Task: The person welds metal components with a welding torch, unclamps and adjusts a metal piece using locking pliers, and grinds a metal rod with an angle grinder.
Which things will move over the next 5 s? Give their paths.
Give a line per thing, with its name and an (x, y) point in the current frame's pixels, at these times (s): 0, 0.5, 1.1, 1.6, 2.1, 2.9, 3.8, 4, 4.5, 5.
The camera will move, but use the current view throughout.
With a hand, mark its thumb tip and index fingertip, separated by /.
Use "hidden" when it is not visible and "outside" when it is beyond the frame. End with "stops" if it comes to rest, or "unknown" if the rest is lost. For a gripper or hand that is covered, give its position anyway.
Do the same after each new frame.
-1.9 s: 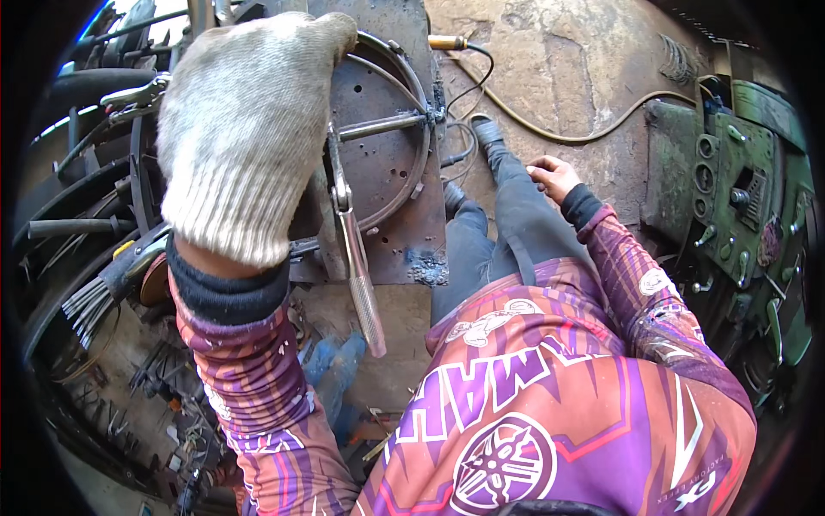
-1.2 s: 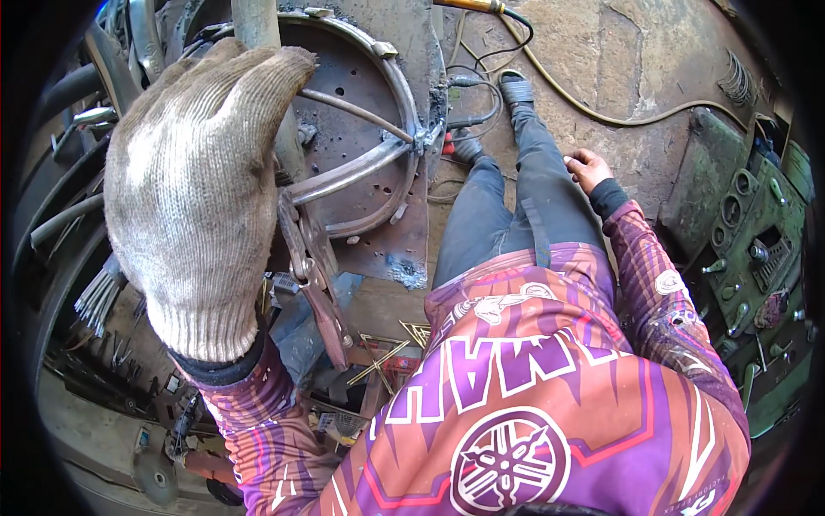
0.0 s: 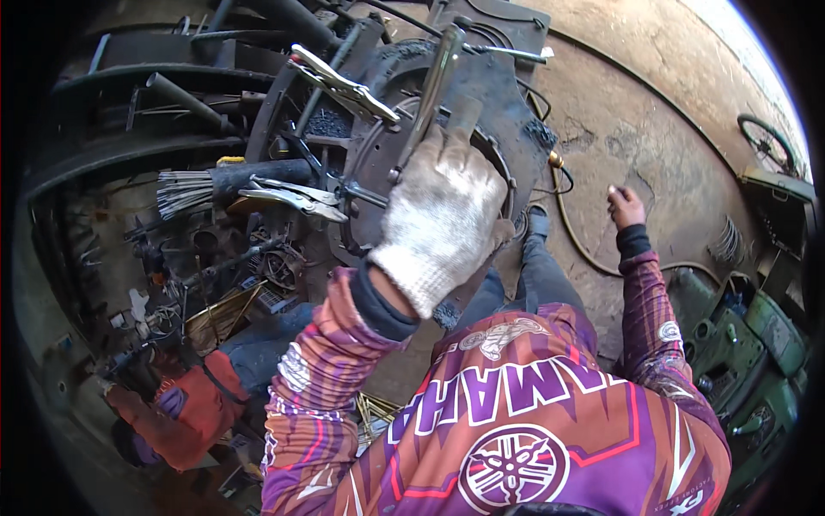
welding electrode holder: hidden outside outside (483, 55) (626, 338) (549, 317) (544, 312) (543, 311) (544, 312) (554, 310)
left hand: (498, 226)/(481, 182) (505, 218)/(479, 180) (512, 215)/(485, 171) (480, 191)/(464, 184) (469, 176)/(482, 160) (501, 219)/(504, 200) (470, 168)/(482, 151) (469, 166)/(480, 150) (481, 173)/(488, 155) (475, 173)/(485, 155)
right hand: (609, 187)/(607, 190) outside outside unknown

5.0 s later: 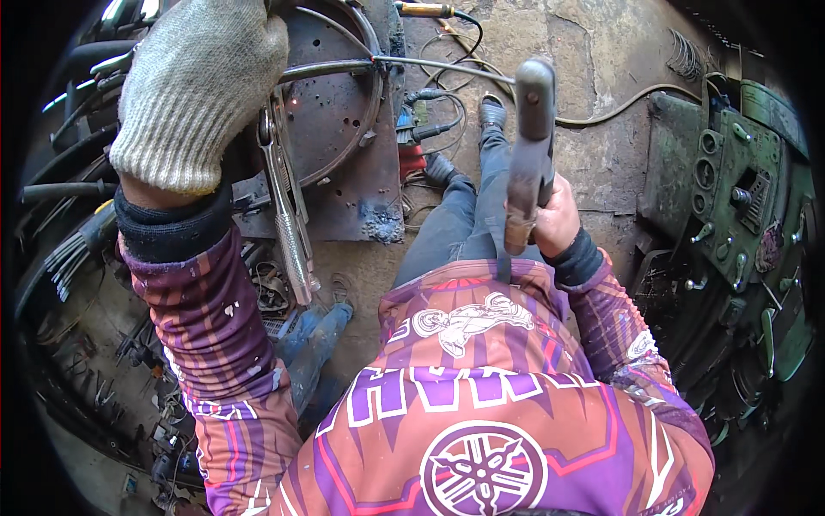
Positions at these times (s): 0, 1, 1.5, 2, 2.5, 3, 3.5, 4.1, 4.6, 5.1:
welding electrode holder: (531, 148) (515, 164) (514, 161) (526, 158) (517, 160) (517, 159) (525, 157) (522, 160) (523, 157) (559, 150)
left hand: (269, 5)/outside (273, 2)/outside (268, 20)/outside (280, 2)/outside (273, 1)/outside (270, 16)/outside outside outside (264, 27)/outside outside
right hand: (505, 199)/(509, 179) (507, 200)/(507, 176) (503, 202)/(509, 182) (508, 203)/(511, 178) (511, 203)/(512, 183) (510, 202)/(509, 181) (514, 203)/(515, 181) (517, 205)/(518, 184) (513, 203)/(516, 183) (535, 196)/(537, 174)

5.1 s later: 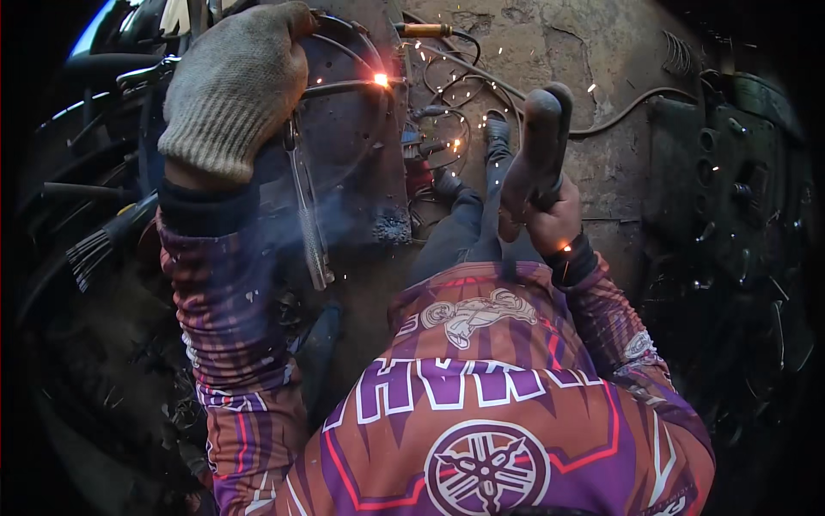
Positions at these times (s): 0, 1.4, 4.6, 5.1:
welding electrode holder: (538, 155) (651, 17) hidden hidden
left hand: (292, 30)/(305, 18) (269, 69)/(279, 58) (268, 74)/(256, 81) (279, 79)/(271, 87)
right hand: (518, 198)/(519, 178) (645, 56)/(645, 52) unknown

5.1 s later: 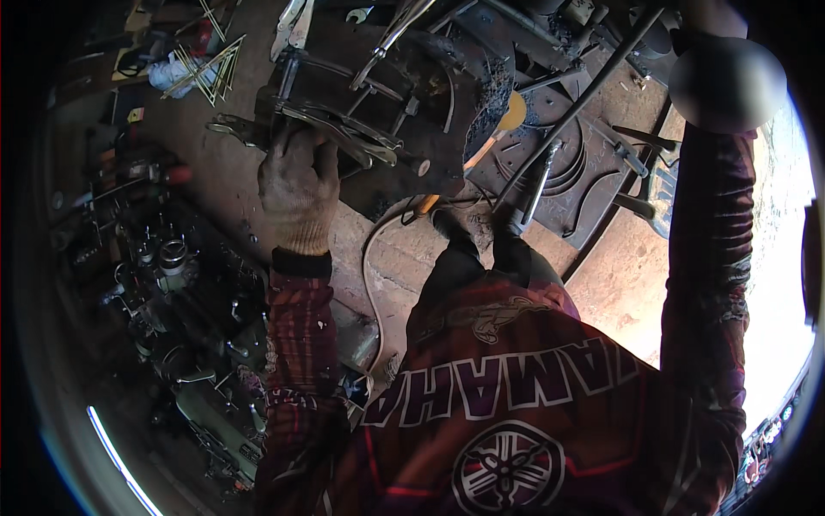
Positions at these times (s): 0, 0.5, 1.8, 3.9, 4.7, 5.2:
steel ball-peen hammer: (541, 178) (541, 178) hidden (564, 170) (439, 132) (415, 135)
left hand: (326, 142)/(318, 137) (328, 140)/(324, 133) (337, 120)/(281, 82) (319, 140)/(291, 105) (335, 126)/(276, 83) (345, 126)/(276, 83)

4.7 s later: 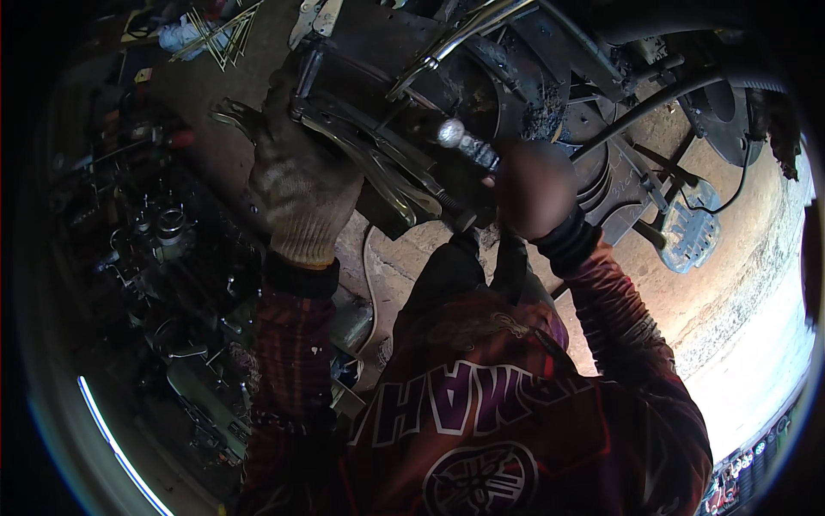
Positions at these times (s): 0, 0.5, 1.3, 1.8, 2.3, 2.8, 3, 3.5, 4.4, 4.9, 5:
steel ball-peen hammer: (474, 148) (448, 149) (454, 154) (584, 203) (593, 193) (599, 215) stops
right hand: (486, 182)/(496, 144) (479, 181)/(481, 140) (477, 184)/(480, 140) (561, 219)/(574, 201) (586, 201)/(596, 200) (738, 152)/(739, 128) unknown

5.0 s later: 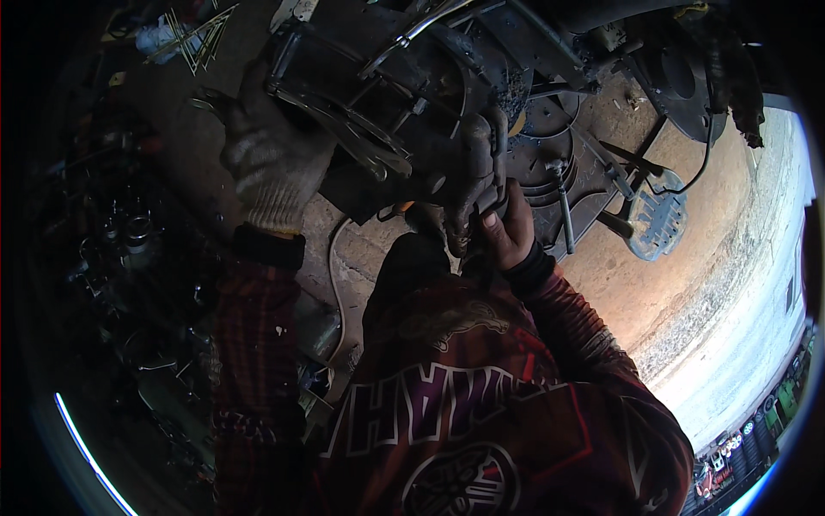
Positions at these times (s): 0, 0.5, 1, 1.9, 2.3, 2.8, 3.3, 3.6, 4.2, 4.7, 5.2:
welding electrode holder: (480, 177) (474, 178) (470, 183) (476, 179) (471, 177) (483, 174) (571, 205) (571, 201) (562, 193) (578, 210) (490, 182)
left hand: (343, 110)/(284, 53) (344, 109)/(284, 53) (345, 108)/(285, 52) (349, 108)/(287, 55) (347, 108)/(287, 54) (341, 107)/(282, 53) (340, 110)/(285, 56) (329, 108)/(274, 58) (302, 119)/(287, 120) (336, 106)/(277, 62) (338, 99)/(273, 58)
right hand: (481, 215)/(486, 184) (480, 214)/(484, 179) (474, 217)/(487, 178) (480, 217)/(489, 183) (477, 214)/(487, 183) (484, 217)/(491, 191) (568, 233)/(562, 212) (570, 228)/(564, 207) (566, 222)/(558, 218) (572, 232)/(564, 204) (492, 224)/(495, 193)

